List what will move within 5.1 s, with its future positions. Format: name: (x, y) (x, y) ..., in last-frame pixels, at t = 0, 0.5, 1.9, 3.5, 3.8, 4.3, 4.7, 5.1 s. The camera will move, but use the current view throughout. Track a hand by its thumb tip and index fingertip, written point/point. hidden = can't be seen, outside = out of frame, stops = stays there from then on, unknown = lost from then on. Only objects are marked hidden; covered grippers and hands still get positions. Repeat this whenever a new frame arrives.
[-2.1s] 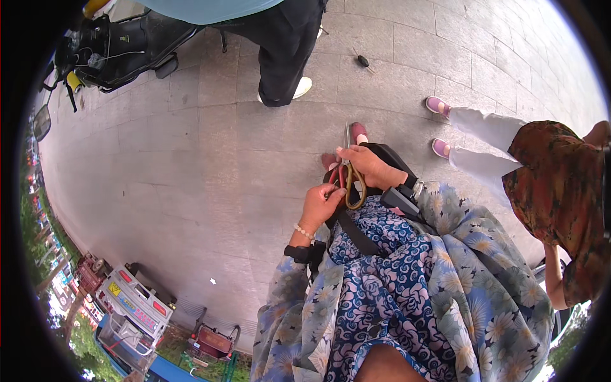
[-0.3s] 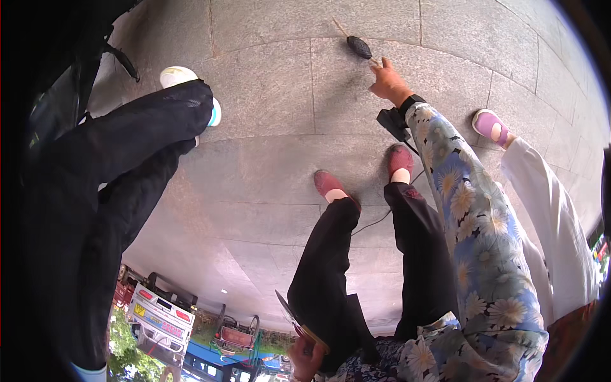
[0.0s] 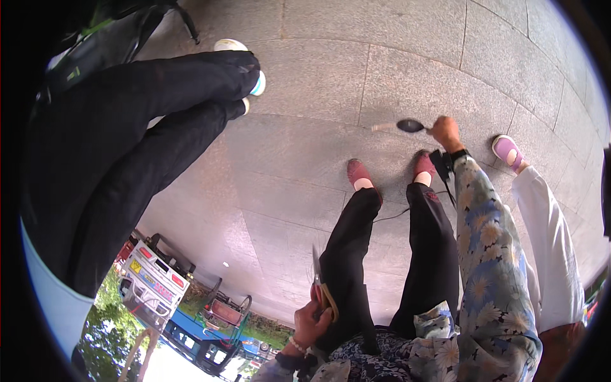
scissors with red and yellow handles: (320, 285) (329, 281) (300, 299) (285, 303) (271, 291) (173, 275) (145, 251) (137, 230)
black thread spool on a stick: (410, 125) (449, 163) (503, 242) (232, 318) (198, 306) (146, 279) (108, 248) (85, 219)
left hand: (330, 310)/(323, 310) (337, 305)/(326, 307) (311, 317)/(313, 320) (293, 307)/(298, 307) (277, 292)/(280, 293) (177, 277)/(180, 278) (151, 245)/(154, 247) (141, 231)/(142, 232)
right hand: (426, 131)/(435, 128) (438, 192)/(438, 181) (499, 239)/(496, 225) (239, 328)/(232, 313) (205, 316)/(202, 301) (147, 286)/(150, 275) (109, 252)/(113, 245) (87, 227)/(89, 215)

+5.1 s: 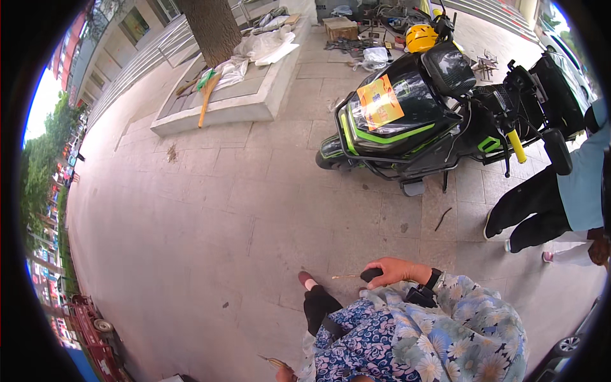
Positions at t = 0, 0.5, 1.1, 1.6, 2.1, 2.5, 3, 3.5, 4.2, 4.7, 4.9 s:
scissors with red and yellow handles: (276, 362) (213, 231) (254, 125) (268, 75) (286, 58) (295, 46) (289, 40) (292, 34) (290, 21) (301, 11) (308, 4)
black thread spool on a stick: (371, 275) (302, 193) (295, 99) (307, 68) (342, 45) (352, 47) (339, 36) (331, 25) (324, 12) (327, 8) (334, 5)
left hand: (287, 365)/(286, 367) (217, 247)/(219, 253) (246, 140)/(246, 146) (260, 85)/(257, 90) (278, 66)/(277, 70) (292, 52)/(290, 57) (290, 44)/(287, 50) (291, 37)/(291, 42) (286, 26)/(286, 29) (297, 17)/(297, 19) (304, 10)/(303, 11)
right hand: (370, 289)/(366, 278) (295, 196)/(295, 198) (291, 94)/(292, 106) (307, 61)/(307, 74) (341, 42)/(340, 48) (351, 45)/(351, 50) (329, 34)/(331, 40) (328, 24)/(330, 28) (319, 11)/(322, 15) (324, 6)/(326, 11) (330, 3)/(332, 8)

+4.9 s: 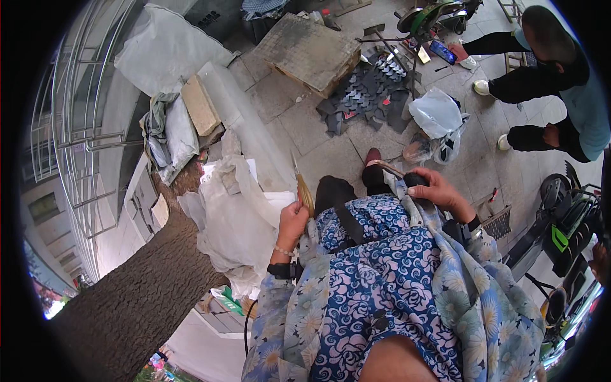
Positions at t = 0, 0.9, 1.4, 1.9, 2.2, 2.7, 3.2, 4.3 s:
scissors with red and yellow handles: (302, 185) (284, 48) (321, 47) (324, 53) stops
black thread spool on a stick: (414, 180) (370, 154) (331, 183) (306, 173) (297, 168) (293, 128) (321, 88) (381, 127)
left hand: (307, 205)/(309, 211) (281, 71)/(273, 74) (308, 65)/(303, 64) (309, 64)/(308, 62) (306, 56)/(308, 54) (299, 48)/(305, 46) (306, 71)/(312, 75) (315, 95)/(314, 104)
right hand: (410, 194)/(405, 180) (359, 153)/(365, 154) (328, 179)/(328, 183) (304, 167)/(302, 175) (297, 161)/(295, 171) (281, 116)/(289, 123) (309, 80)/(326, 75) (384, 128)/(402, 129)

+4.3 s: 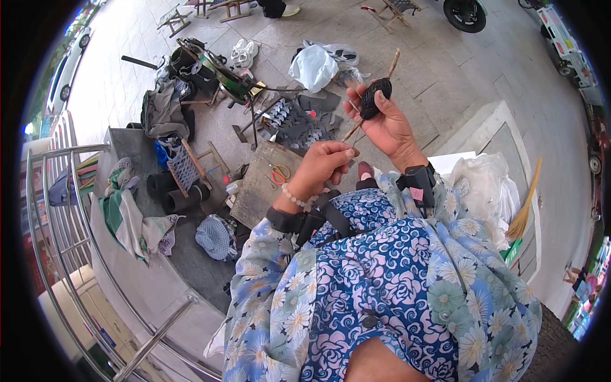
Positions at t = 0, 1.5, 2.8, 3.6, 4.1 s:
black thread spool on a stick: (375, 97) (383, 157) (370, 154) (371, 159) (406, 114)
left hand: (350, 153)/(355, 155) (343, 181)/(343, 178) (285, 157)/(288, 162) (308, 141)/(308, 148) (312, 151)/(313, 158)
right hand: (378, 95)/(372, 83) (398, 161)/(378, 151) (370, 167)/(362, 150) (374, 171)/(374, 158) (399, 126)/(395, 106)

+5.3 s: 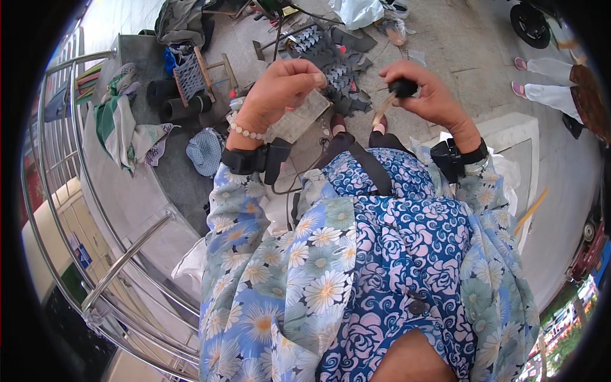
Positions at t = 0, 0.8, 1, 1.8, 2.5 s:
black thread spool on a stick: (403, 88) (394, 107) (416, 73) (391, 103) (382, 105)
left hand: (321, 77)/(323, 83) (322, 89)/(324, 97) (322, 91)/(325, 99) (320, 94)/(324, 99) (309, 59)/(324, 74)
right hand: (399, 100)/(393, 78) (396, 117)/(383, 98) (409, 87)/(409, 61) (391, 113)/(375, 97) (378, 114)/(363, 86)

